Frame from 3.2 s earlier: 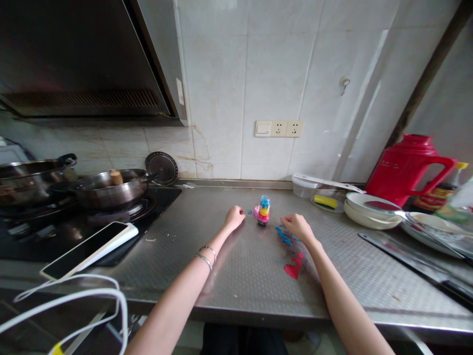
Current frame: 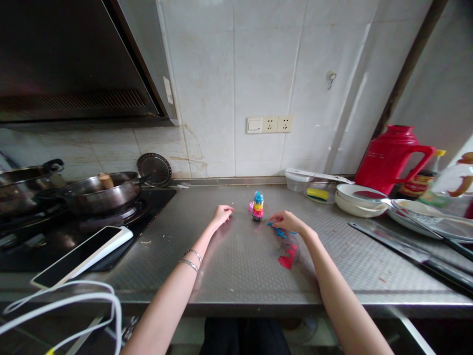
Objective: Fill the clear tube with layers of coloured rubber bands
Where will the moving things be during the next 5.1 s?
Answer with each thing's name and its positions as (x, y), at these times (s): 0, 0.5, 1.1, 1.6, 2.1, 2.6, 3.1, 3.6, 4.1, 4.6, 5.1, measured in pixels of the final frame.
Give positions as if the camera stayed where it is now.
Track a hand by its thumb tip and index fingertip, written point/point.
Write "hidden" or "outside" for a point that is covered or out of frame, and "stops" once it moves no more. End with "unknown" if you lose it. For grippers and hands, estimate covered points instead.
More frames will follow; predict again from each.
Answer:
blue rubber band: (271, 224) (270, 220) (263, 190) (259, 189) (259, 191) hidden hidden hidden hidden hidden hidden
left hand: (230, 213)/(234, 211) (229, 214)/(234, 212) (228, 214)/(233, 213) (228, 214)/(233, 213) (228, 214)/(233, 213) (228, 214)/(233, 213) (228, 214)/(233, 213) (229, 214)/(234, 213) (236, 208)/(236, 211) (272, 231)/(270, 231) (283, 235)/(280, 233)
right hand: (274, 226)/(270, 222) (276, 221)/(269, 219) (267, 192)/(263, 189) (265, 188)/(259, 187) (261, 190)/(257, 187) (260, 189)/(257, 189) (258, 187)/(259, 189) (284, 206)/(280, 204) (297, 232)/(292, 229) stops

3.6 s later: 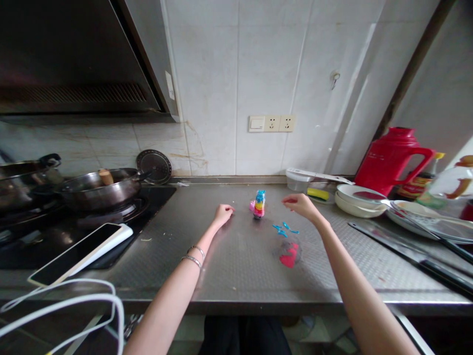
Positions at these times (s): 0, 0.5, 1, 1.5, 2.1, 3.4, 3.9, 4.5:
blue rubber band: (282, 234) (282, 234) (282, 234) (283, 233) (282, 225) (263, 191) hidden hidden
left hand: (230, 212)/(235, 211) (238, 207)/(238, 210) (274, 229)/(272, 230) (285, 234)/(282, 232) (281, 225)/(281, 226) (262, 187)/(263, 191) (240, 201)/(243, 206) (238, 203)/(242, 208)
right hand: (286, 205)/(282, 204) (299, 232)/(293, 228) (300, 233)/(294, 231) (301, 232)/(295, 231) (300, 231)/(293, 228) (301, 231)/(293, 228) (299, 232)/(291, 227) (291, 221)/(287, 214)

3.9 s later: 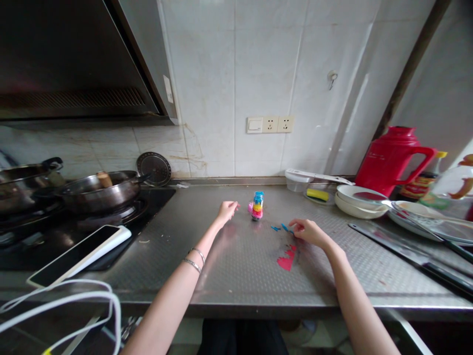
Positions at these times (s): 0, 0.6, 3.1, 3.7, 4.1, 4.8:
left hand: (237, 202)/(241, 207) (236, 204)/(240, 209) (235, 212)/(239, 217) (234, 213)/(238, 217) (235, 212)/(239, 217) (249, 208)/(247, 216)
right hand: (297, 234)/(290, 229) (289, 222)/(285, 215) (254, 189)/(260, 197) (261, 183)/(262, 189) (282, 215)/(279, 215) (285, 228)/(279, 223)

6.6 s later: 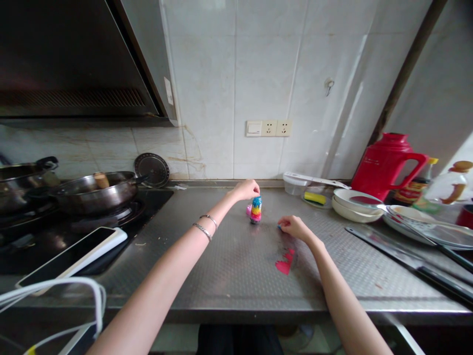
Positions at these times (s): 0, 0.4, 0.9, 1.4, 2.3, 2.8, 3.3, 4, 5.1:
blue rubber band: (280, 227) (280, 228) (276, 221) (258, 194) (257, 196) hidden hidden hidden hidden
left hand: (258, 196)/(259, 197) (247, 189)/(247, 194) (232, 205)/(233, 211) (230, 205)/(232, 211) (230, 207)/(233, 213) (231, 207)/(233, 213) (231, 207)/(233, 213) (232, 207)/(233, 213) (260, 217)/(249, 202)
right hand: (285, 228)/(279, 226) (285, 228)/(279, 226) (278, 222)/(275, 220) (264, 192)/(261, 189) (259, 184)/(256, 196) (253, 185)/(255, 199) unknown

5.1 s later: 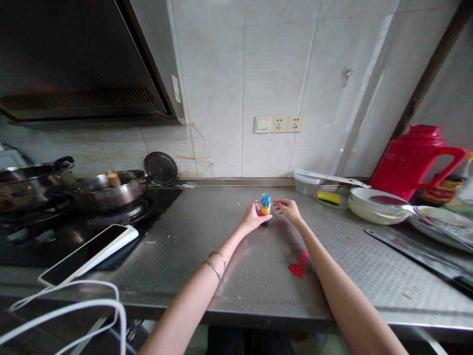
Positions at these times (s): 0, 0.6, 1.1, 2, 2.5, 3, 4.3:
clear tube with coloured rubber bands: (265, 208) (262, 206) (250, 202) (252, 208) stops
pink tube lid: (258, 208) (259, 208) (260, 208) (254, 190) stops
left hand: (271, 217)/(259, 201) (266, 213)/(264, 207) (252, 211)/(251, 205) (254, 215)/(254, 210) stops
right hand: (279, 205)/(273, 202) (274, 207)/(268, 202) (259, 212)/(256, 205) (255, 196)/(251, 184) (255, 195)/(247, 190) (253, 196)/(248, 194) (253, 200)/(248, 182)

